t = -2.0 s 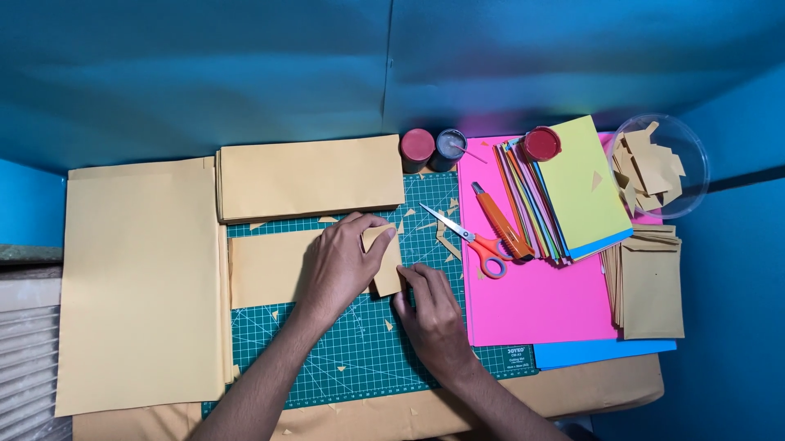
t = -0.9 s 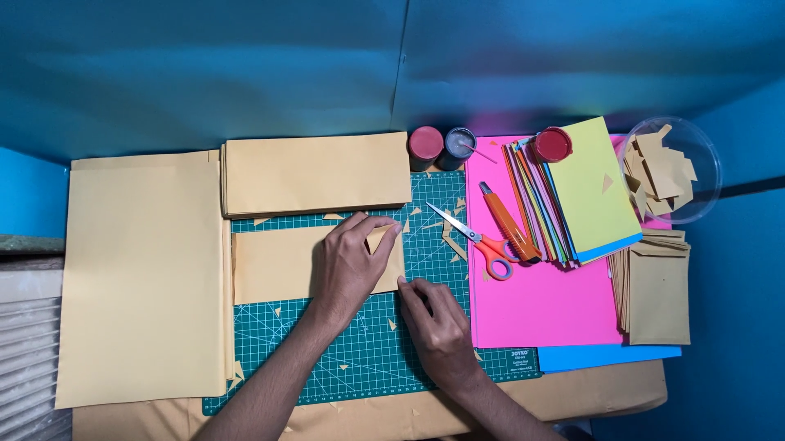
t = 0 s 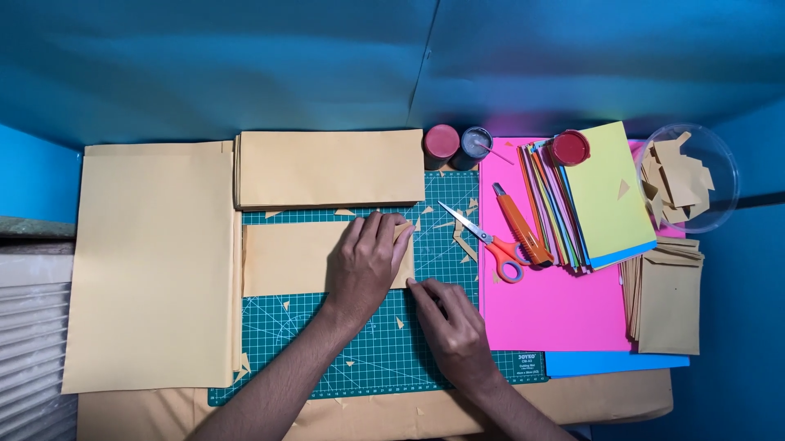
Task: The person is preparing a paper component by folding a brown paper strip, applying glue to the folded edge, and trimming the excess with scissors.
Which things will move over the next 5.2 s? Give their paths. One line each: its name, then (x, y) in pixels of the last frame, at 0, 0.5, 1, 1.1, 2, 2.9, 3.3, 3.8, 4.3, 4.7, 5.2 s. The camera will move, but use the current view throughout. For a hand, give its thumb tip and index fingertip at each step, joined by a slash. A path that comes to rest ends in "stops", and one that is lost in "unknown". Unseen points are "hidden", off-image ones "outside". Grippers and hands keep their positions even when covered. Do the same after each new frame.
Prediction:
right hand: (419, 301)/(413, 279) (413, 317)/(405, 290) (414, 323)/(403, 291) (413, 323)/(402, 291) (415, 320)/(405, 286) (417, 319)/(404, 287) (422, 320)/(403, 286) (414, 319)/(405, 275) (407, 332)/(398, 287) (392, 323)/(400, 283) (392, 321)/(400, 270)

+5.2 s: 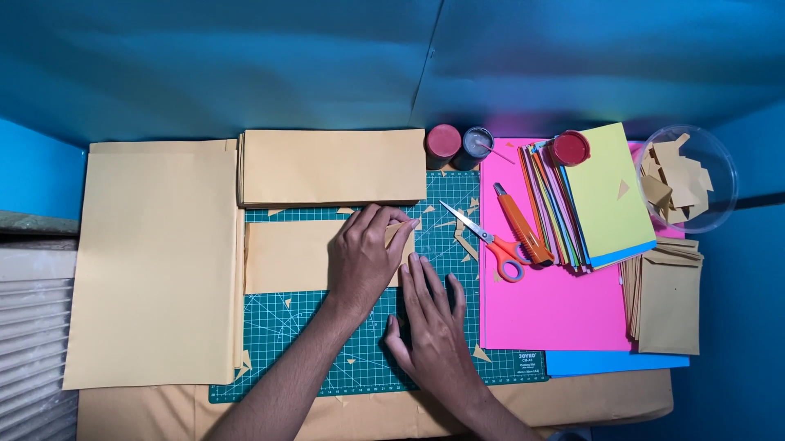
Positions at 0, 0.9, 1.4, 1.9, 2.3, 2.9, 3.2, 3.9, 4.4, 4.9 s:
left hand: (413, 226)/(401, 219) (412, 225)/(402, 220) (411, 224)/(401, 219) (412, 225)/(400, 220) (410, 224)/(401, 219) (405, 222)/(398, 215) (406, 221)/(396, 214) (364, 268)/(405, 232) (387, 275)/(404, 232) (389, 280)/(411, 232)
right hand: (394, 318)/(402, 267) (398, 322)/(399, 278) (397, 324)/(398, 278) (396, 324)/(396, 274) (395, 324)/(393, 277) (395, 324)/(385, 277) (395, 325)/(385, 278) (395, 324)/(385, 278) (392, 327)/(386, 278) (392, 333)/(384, 285)

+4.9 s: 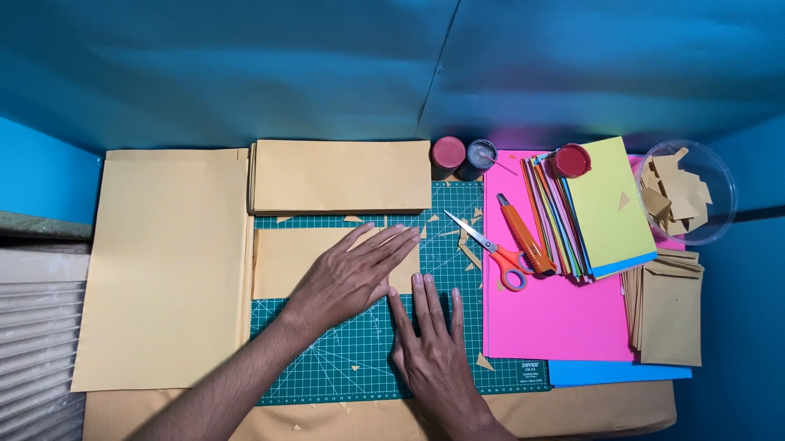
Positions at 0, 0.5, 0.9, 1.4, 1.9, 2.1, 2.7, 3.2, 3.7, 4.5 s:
brown paper strip: (336, 262) (335, 262) (336, 262) (335, 263) (336, 262) (335, 262) (341, 272) (342, 279) (389, 308) (420, 330)
left hand: (395, 287)/(418, 239) (392, 284)/(418, 239) (394, 291)/(429, 263) (391, 278)/(419, 234) (392, 286)/(404, 239) (388, 278)/(397, 231) (389, 272)/(387, 225) (385, 267)/(386, 222) (388, 258)/(395, 209) (380, 248)/(388, 236)
right hand: (397, 339)/(391, 291) (399, 337)/(391, 292) (400, 338)/(393, 292) (396, 335)/(392, 292) (387, 337)/(390, 290) (383, 338)/(386, 292) (394, 305)/(419, 266) (403, 295)/(438, 247) (443, 256)/(460, 218) (424, 269)/(422, 241)

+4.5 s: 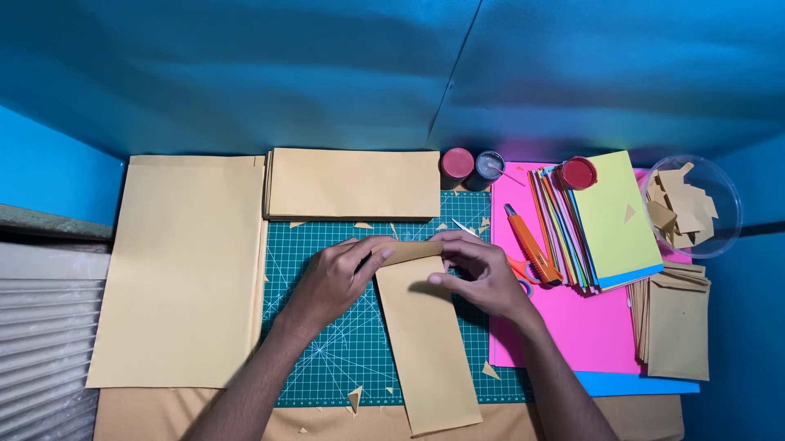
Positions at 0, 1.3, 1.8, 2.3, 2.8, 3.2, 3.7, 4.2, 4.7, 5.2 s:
brown paper strip: (426, 337) (402, 350) stops
left hand: (388, 255)/(396, 243) (369, 266)/(384, 265) (371, 271)/(375, 269) (368, 274)/(376, 270) (368, 275)/(374, 273) (362, 275)/(372, 271) (354, 281)/(372, 274) (437, 316)/(443, 271) (375, 296)/(387, 264) (401, 300)/(413, 266)
right hand: (430, 277)/(429, 249) (437, 267)/(428, 266) (435, 274)/(427, 272) (437, 278)/(430, 277) (436, 278)/(430, 275) (446, 280)/(432, 276) (457, 286)/(429, 275) stops

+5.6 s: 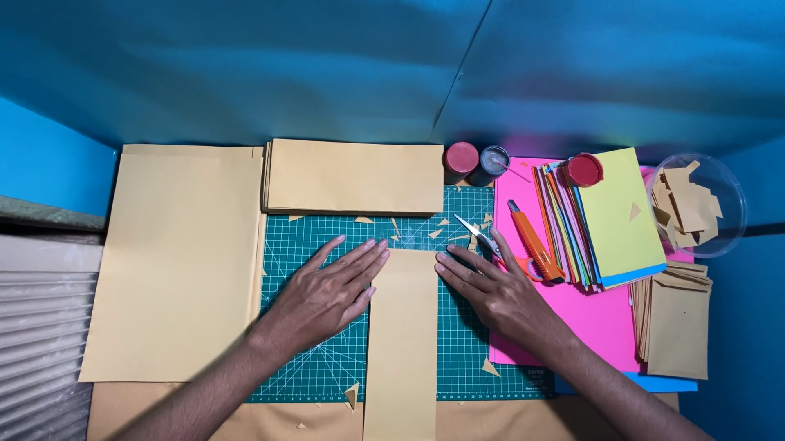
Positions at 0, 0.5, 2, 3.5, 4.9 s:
left hand: (375, 288)/(391, 257) (416, 268)/(420, 246) (414, 266)/(414, 255) (395, 259)/(394, 257) (394, 256)/(396, 241)
right hand: (467, 290)/(436, 274) (448, 269)/(440, 240) (428, 274)/(429, 245) (429, 255)/(426, 253) (430, 262)/(433, 237)

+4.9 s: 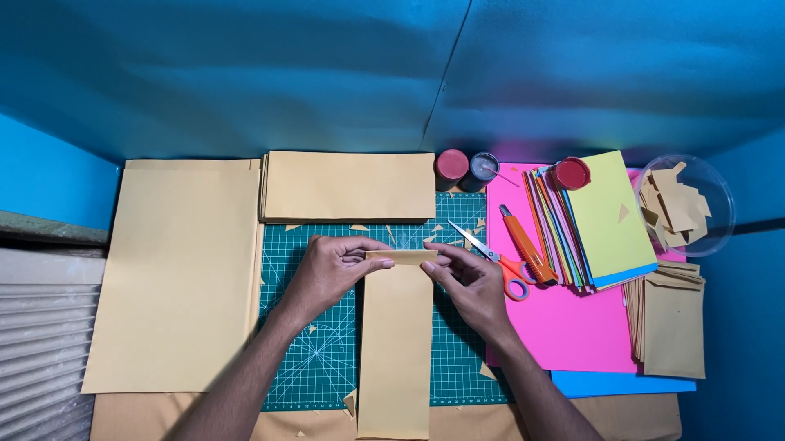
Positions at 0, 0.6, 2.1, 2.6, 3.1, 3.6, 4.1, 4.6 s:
brown paper strip: (397, 344) (402, 348) (397, 334) (400, 334) (399, 338) (392, 339) (392, 347) (368, 348)
left hand: (388, 262)/(390, 247) (390, 260)/(397, 249) (385, 255)/(386, 238) (382, 258)/(385, 239) (385, 262)/(389, 232) (385, 254)/(389, 241) (386, 257)/(390, 244) (367, 251)/(374, 240)
right hand: (424, 267)/(426, 243) (432, 259)/(430, 248) (426, 261)/(429, 231) (423, 255)/(423, 236) (426, 259)/(429, 229) (418, 271)/(421, 238) (422, 251)/(417, 244) (494, 264)/(501, 250)

